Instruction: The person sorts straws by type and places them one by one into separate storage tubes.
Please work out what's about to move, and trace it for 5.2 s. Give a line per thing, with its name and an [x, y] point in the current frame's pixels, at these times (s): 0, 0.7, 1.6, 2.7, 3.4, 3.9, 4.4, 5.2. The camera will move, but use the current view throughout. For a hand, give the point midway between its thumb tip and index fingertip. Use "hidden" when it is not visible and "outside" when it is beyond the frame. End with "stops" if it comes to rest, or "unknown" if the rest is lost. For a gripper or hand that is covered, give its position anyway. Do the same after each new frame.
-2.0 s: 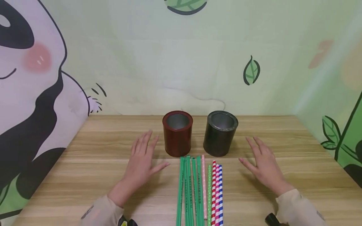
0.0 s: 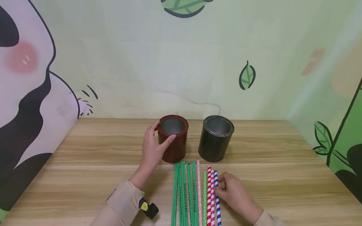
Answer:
blue and white striped straw: [217, 199] [226, 199] [223, 130] [186, 110] [181, 118] [178, 121] stops
right hand: [211, 180] [215, 179] [219, 115] [186, 99] [179, 109] [182, 108] [196, 107] [212, 139]

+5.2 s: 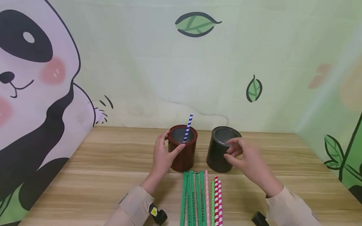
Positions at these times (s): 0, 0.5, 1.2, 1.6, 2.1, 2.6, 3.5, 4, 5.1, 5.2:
pink and white striped straw: [220, 203] [220, 203] [220, 205] [225, 205] [228, 204] [236, 194] [234, 149] [221, 121] [198, 119] [198, 119]
right hand: [221, 147] [218, 170] [215, 184] [214, 184] [218, 182] [223, 169] [226, 124] [221, 101] [202, 105] [200, 107]

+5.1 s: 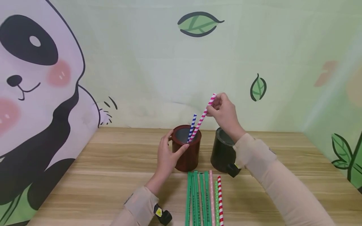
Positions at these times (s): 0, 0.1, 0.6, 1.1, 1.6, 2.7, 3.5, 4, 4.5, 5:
pink and white striped straw: [202, 119] [201, 119] [196, 126] [194, 130] stops
right hand: [205, 105] [203, 107] [197, 117] [194, 121] [199, 115] [210, 133] [213, 156] [215, 167] [215, 175] [215, 179]

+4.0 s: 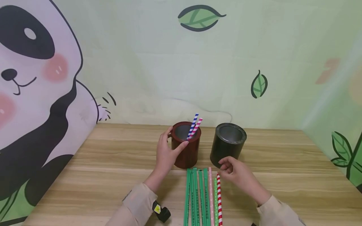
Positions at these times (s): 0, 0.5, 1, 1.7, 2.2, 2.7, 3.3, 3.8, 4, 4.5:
red and white striped straw: [219, 200] [219, 200] [219, 200] [225, 201] [226, 200] [228, 197] [234, 189] [234, 167] [230, 152] [223, 116]
right hand: [215, 164] [215, 172] [214, 176] [214, 177] [214, 177] [217, 174] [220, 160] [223, 138] [224, 126] [228, 99]

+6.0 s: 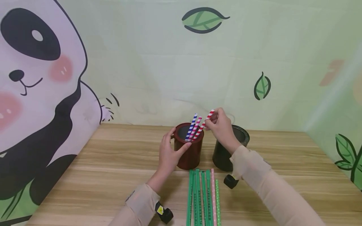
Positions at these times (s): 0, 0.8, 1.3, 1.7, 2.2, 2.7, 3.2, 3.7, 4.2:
right hand: [203, 117] [199, 119] [204, 117] [208, 121] [212, 131] [214, 144] [213, 159] [213, 170] [214, 178]

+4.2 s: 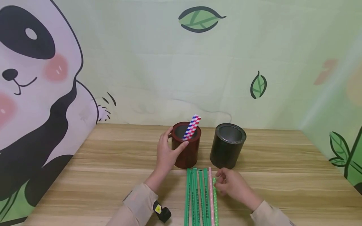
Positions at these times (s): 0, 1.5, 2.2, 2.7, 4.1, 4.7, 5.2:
green straw with white dots: [215, 202] [221, 202] [231, 190] [231, 172] [211, 112] [203, 117] [199, 122]
right hand: [211, 176] [210, 179] [219, 159] [221, 138] [217, 95] [206, 102] [199, 110]

